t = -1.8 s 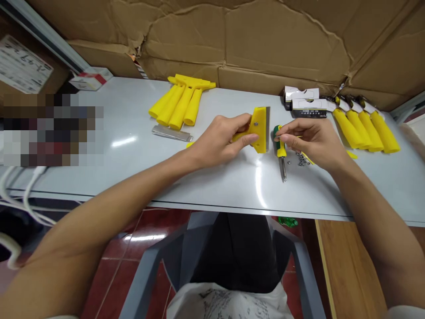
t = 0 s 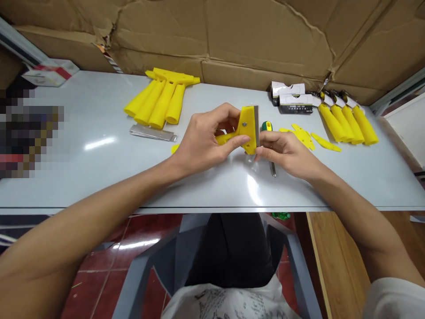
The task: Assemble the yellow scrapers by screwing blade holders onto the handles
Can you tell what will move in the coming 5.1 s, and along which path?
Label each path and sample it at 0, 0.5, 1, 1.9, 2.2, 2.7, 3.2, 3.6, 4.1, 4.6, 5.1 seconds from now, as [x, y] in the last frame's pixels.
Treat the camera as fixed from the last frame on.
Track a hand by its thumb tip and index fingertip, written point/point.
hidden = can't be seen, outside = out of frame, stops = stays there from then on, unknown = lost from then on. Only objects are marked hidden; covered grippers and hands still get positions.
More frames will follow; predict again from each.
yellow scraper with metal blade: [247, 129] [246, 126] [237, 126] [242, 141] [242, 142] [242, 141] [232, 129] [236, 134] [240, 138] stops
small metal screw: hidden hidden hidden hidden hidden hidden [238, 139] [241, 147] hidden hidden hidden
small metal nut: hidden hidden [278, 140] [246, 151] [246, 154] [246, 154] [241, 172] [246, 158] [245, 152] stops
left hand: [257, 139]/[244, 127] [256, 142]/[246, 124] [240, 137]/[235, 125] [245, 153]/[243, 139] [247, 155]/[244, 140] [249, 155]/[245, 139] [237, 138]/[231, 124] [244, 147]/[237, 132] [245, 150]/[243, 136] stops
right hand: [249, 155]/[246, 152] [251, 145]/[254, 142] [282, 141]/[281, 142] [249, 154]/[246, 154] [247, 158]/[245, 155] [247, 158]/[245, 155] [242, 177]/[240, 173] [246, 161]/[244, 162] [248, 152]/[245, 155] [249, 152]/[245, 153] [252, 151]/[248, 151]

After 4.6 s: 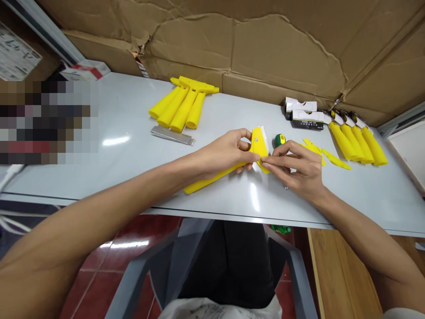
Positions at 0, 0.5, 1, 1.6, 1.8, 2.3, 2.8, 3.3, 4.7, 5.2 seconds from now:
yellow scraper with metal blade: [258, 148] [259, 147] [260, 144] [263, 144] [264, 144] [268, 146] [268, 146] [266, 148] [260, 173] [259, 176]
green and yellow screwdriver: [282, 157] [282, 157] [282, 157] [282, 157] [282, 157] [282, 157] [282, 157] [282, 157] [312, 125] [308, 128]
left hand: [262, 159]/[261, 147] [263, 160]/[260, 146] [266, 159]/[260, 142] [268, 164]/[261, 142] [269, 163]/[260, 143] [272, 165]/[262, 148] [265, 161]/[261, 153] [265, 159]/[257, 156] [258, 163]/[248, 166] [258, 169]/[249, 169]
right hand: [265, 163]/[262, 163] [267, 162]/[264, 162] [266, 165]/[271, 145] [263, 170]/[270, 151] [263, 170]/[269, 155] [264, 170]/[277, 161] [267, 166]/[275, 162] [270, 162]/[275, 162] [303, 133]/[337, 94] [297, 144]/[332, 101]

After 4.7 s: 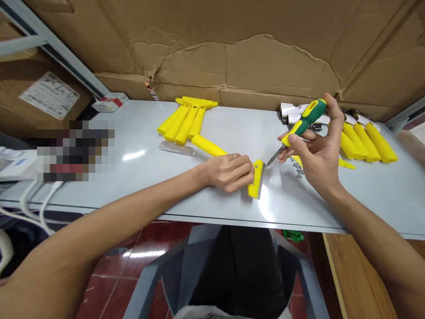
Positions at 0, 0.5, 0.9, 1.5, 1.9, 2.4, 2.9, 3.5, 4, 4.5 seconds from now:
green and yellow screwdriver: [299, 128] [293, 132] [291, 131] [293, 135] [291, 134] [271, 125] [285, 132] [309, 117] [293, 127] [292, 125]
right hand: [289, 138]/[320, 97] [283, 148]/[314, 104] [278, 150]/[314, 103] [274, 156]/[313, 106] [294, 147]/[313, 107] [274, 132]/[275, 93] [275, 155]/[294, 100] [308, 134]/[336, 78] [309, 144]/[311, 95] [294, 139]/[310, 96]

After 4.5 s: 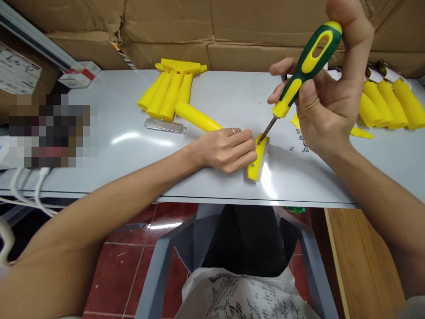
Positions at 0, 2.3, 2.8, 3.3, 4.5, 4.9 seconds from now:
green and yellow screwdriver: [303, 75] [308, 78] [306, 61] hidden [296, 77] [298, 78]
right hand: [306, 95]/[337, 13] [321, 55]/[332, 18] [302, 79]/outside unknown

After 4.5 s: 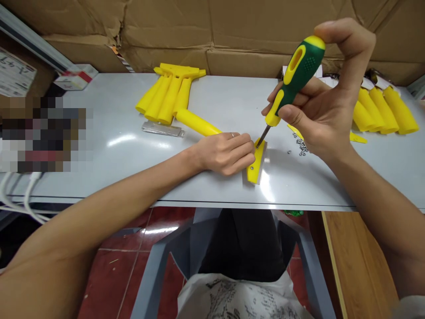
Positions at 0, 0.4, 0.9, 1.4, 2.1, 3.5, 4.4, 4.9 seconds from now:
green and yellow screwdriver: [293, 84] [295, 86] [297, 84] [303, 75] [296, 83] [292, 88] [295, 87] [299, 87]
right hand: [276, 122]/[318, 42] [271, 137]/[317, 37] [284, 113]/[318, 32] [305, 99]/[334, 5] [306, 109]/[327, 24] [284, 117]/[306, 37] [291, 108]/[315, 30] [288, 107]/[315, 25]

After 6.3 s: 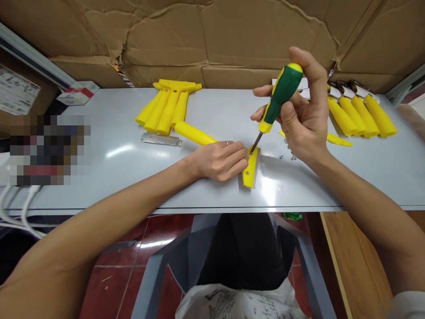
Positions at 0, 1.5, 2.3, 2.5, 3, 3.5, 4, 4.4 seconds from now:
green and yellow screwdriver: [278, 100] [275, 106] [292, 93] [306, 83] [297, 85] [277, 100] stops
right hand: [284, 106]/[290, 56] [275, 119]/[283, 57] [283, 104]/[305, 41] [303, 88]/[333, 28] [302, 102]/[320, 35] [284, 115]/[290, 50] [283, 115]/[286, 54] [279, 117]/[286, 54]

